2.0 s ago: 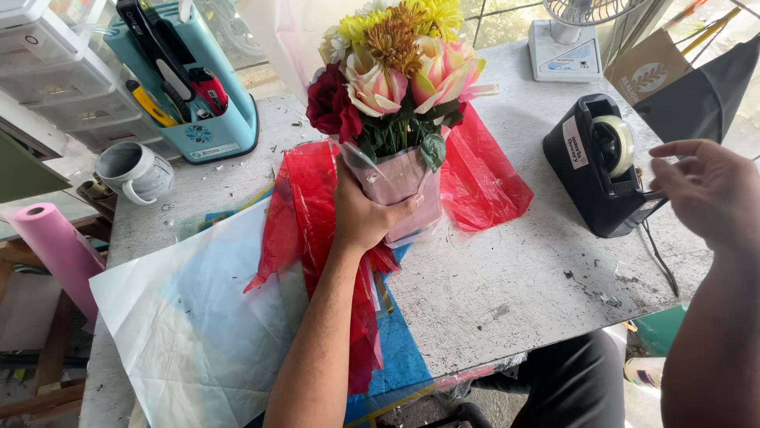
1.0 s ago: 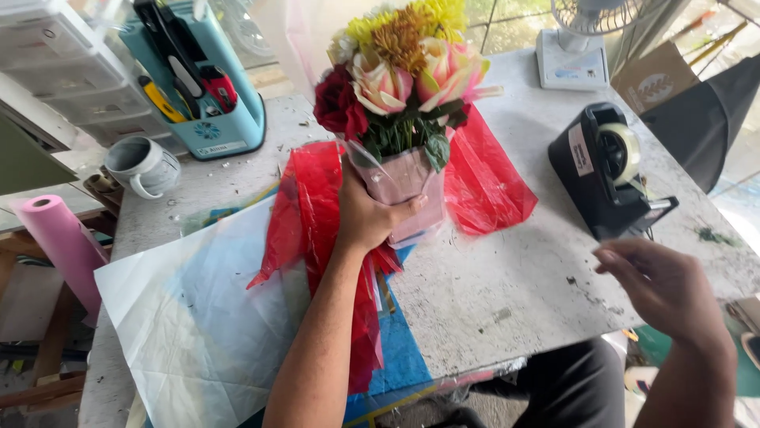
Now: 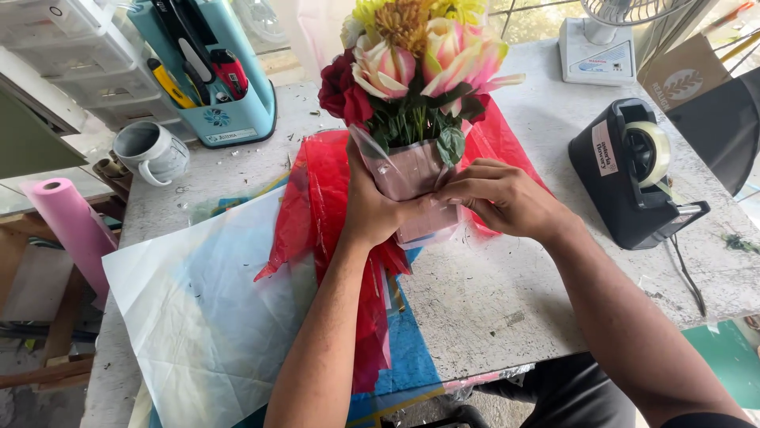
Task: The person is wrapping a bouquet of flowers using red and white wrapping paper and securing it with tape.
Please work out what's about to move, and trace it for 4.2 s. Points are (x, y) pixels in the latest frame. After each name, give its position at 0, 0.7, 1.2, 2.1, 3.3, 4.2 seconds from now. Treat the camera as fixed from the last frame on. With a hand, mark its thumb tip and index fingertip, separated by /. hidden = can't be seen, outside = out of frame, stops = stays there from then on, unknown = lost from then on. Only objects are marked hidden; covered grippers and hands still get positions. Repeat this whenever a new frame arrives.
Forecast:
flower bouquet in pale pink wrap: (410, 117) (419, 119) (432, 125) (434, 127) (437, 124) (453, 127)
piece of clear tape: (436, 197) (448, 186) (447, 182) (446, 185) hidden hidden
left hand: (439, 201)/(373, 125) (452, 210)/(393, 131) (454, 217)/(402, 136) (453, 221)/(407, 138) (456, 209)/(398, 138) (434, 191)/(406, 147)
right hand: (453, 198)/(438, 197) (448, 195)/(439, 194) (451, 197)/(436, 194) (434, 198)/(424, 190) (413, 192)/(510, 114) (442, 204)/(452, 198)

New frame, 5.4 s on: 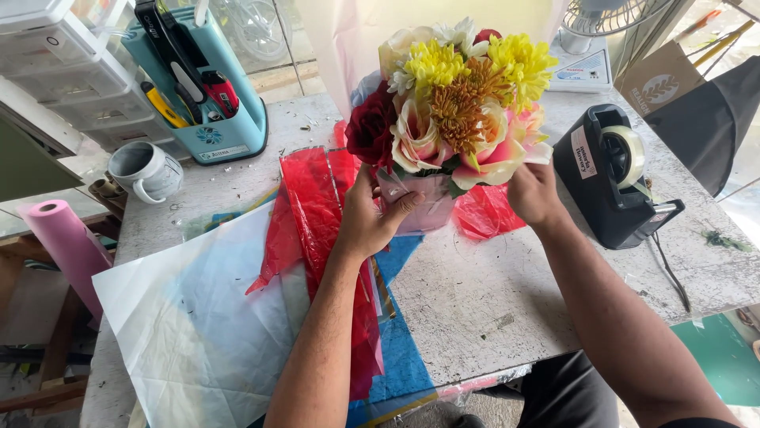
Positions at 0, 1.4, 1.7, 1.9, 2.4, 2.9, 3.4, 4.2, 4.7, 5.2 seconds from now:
flower bouquet in pale pink wrap: (439, 128) (453, 140) (469, 134) (474, 128) (525, 129) (531, 134) (536, 148) (464, 142) (455, 141) (462, 131)
left hand: (423, 198)/(393, 154) (437, 218)/(417, 183) (442, 217)/(416, 184) (451, 225)/(423, 177) (453, 224)/(418, 184) (453, 227)/(417, 190) (448, 231)/(419, 178) (435, 226)/(413, 187) (431, 225)/(419, 193) (432, 235)/(408, 180)
right hand: (502, 158)/(488, 141) outside (566, 41)/outside (427, 107)/(452, 19) (424, 104)/(439, 13) (438, 87)/outside (493, 88)/(484, 10) (596, 42)/(623, 21) outside outside/(579, 10)

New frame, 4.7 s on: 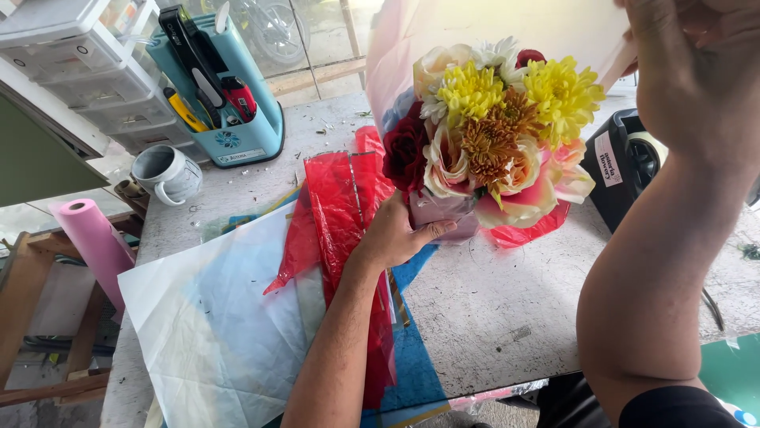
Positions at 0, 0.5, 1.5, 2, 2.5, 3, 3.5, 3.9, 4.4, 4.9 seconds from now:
flower bouquet in pale pink wrap: (477, 143) (485, 132) (492, 141) (502, 144) (500, 147) (502, 141) (490, 131) (482, 125) (471, 116) (458, 107)
left hand: (450, 227)/(438, 195) (451, 238)/(427, 181) (450, 242)/(418, 184) (456, 250)/(428, 181) (452, 243)/(439, 180) (444, 231)/(425, 180) (449, 222)/(434, 187) (447, 218)/(431, 189) (445, 213)/(427, 182) (446, 196)/(415, 184)
right hand: outside outside/(613, 6) outside/(710, 3) unknown

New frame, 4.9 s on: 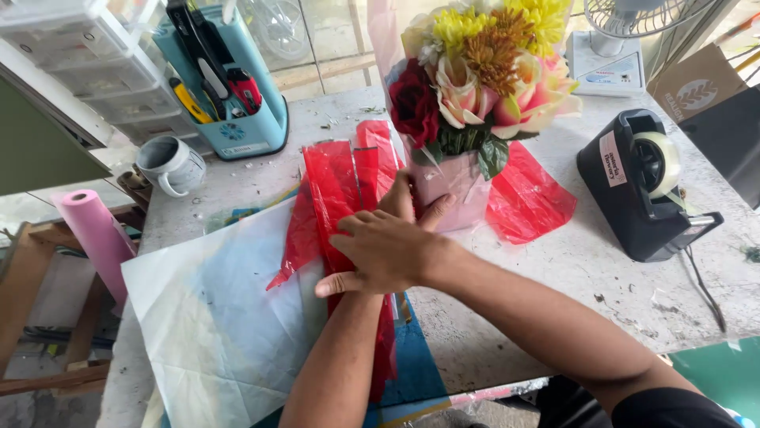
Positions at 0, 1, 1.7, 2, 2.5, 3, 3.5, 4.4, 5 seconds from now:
flower bouquet in pale pink wrap: (469, 105) (388, 93) (437, 87) (408, 115) (390, 142) (398, 156) (396, 157) (444, 231) (420, 211)
red wrapping sheet: (525, 193) (525, 193) (525, 193) (525, 193) (525, 193) (525, 193) (525, 193) (525, 193) (511, 174)
red wrapping sheet: (332, 196) (332, 196) (345, 204) (358, 206) (461, 181) stops
left hand: (454, 194)/(423, 182) (420, 183)/(405, 167) (369, 178)/(356, 170) (340, 165)/(338, 165) (322, 190)/(313, 193) (328, 241)/(335, 240) (355, 257)/(334, 228) (353, 240)/(336, 236) (347, 222)/(340, 227)
right hand: (325, 297)/(351, 258) (473, 191)/(491, 133) (447, 181)/(448, 152) (416, 214)/(406, 196) (395, 237)/(390, 212) (378, 242)/(384, 208) (407, 257)/(391, 208) (454, 274)/(483, 274) (498, 171)/(530, 154)

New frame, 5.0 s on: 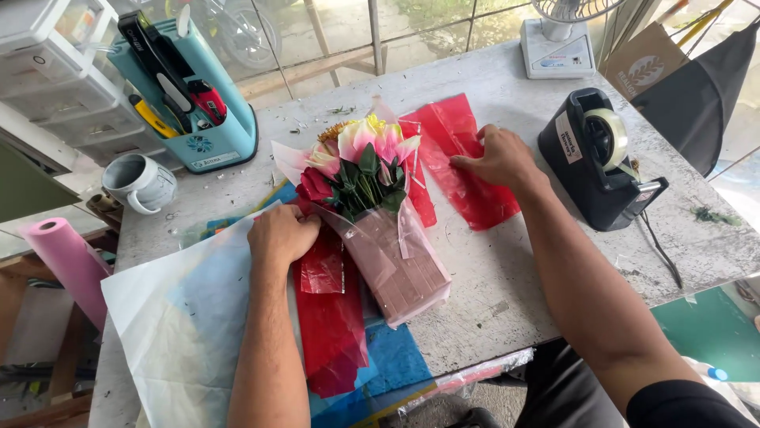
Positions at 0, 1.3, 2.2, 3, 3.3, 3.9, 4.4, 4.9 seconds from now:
flower bouquet in pale pink wrap: (374, 208) (374, 208) (374, 208) (374, 208) (374, 208) (370, 208) (329, 157) (338, 163)
red wrapping sheet: (465, 162) (330, 205) (283, 201) (361, 240) (443, 108) (427, 166) (450, 103) (477, 66)
left hand: (312, 226)/(307, 231) (309, 182)/(316, 197) (228, 171)/(250, 181) (324, 189)/(325, 213) (315, 191)/(310, 231) (376, 219)/(338, 215) (355, 201)/(295, 146) (367, 219)/(328, 169)
right hand: (453, 160)/(482, 142) (366, 224)/(360, 193) (366, 228)/(353, 211) (370, 229)/(367, 240) (447, 122)/(439, 125) (433, 158)/(421, 163) (456, 116)/(444, 96) (461, 141)/(469, 100)

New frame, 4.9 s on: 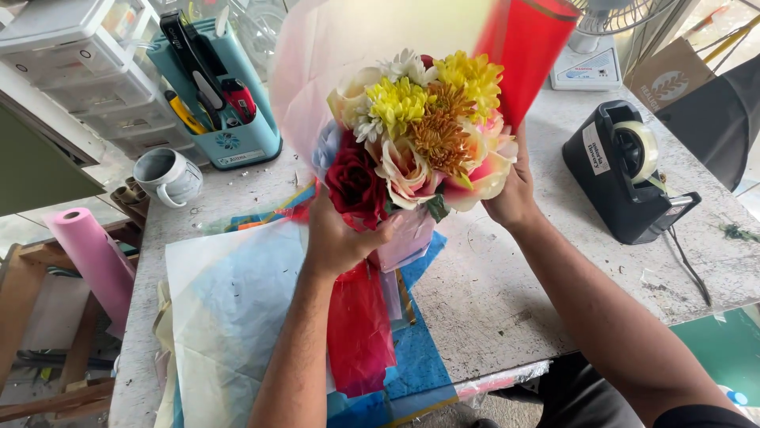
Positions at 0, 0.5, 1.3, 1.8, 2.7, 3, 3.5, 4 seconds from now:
flower bouquet in pale pink wrap: (406, 160) (427, 140) (417, 131) (426, 128) (428, 130) (414, 133) (424, 132) (423, 138)
red wrapping sheet: (520, 74) (526, 66) (530, 61) (539, 71) (546, 71) (519, 79) (535, 74) (533, 74)
left hand: (401, 220)/(365, 168) (399, 222)/(383, 208) (387, 212)/(373, 209) (392, 212)/(372, 217) (406, 228)/(383, 225) (407, 233)/(373, 244) (405, 229)/(389, 237) (417, 236)/(412, 213)
right hand: (497, 148)/(507, 107) (478, 153)/(495, 121) (506, 123)/(507, 91) (508, 117)/(502, 120) (523, 125)/(497, 155) (504, 146)/(475, 138) (525, 161)/(477, 146) (540, 148)/(475, 136)

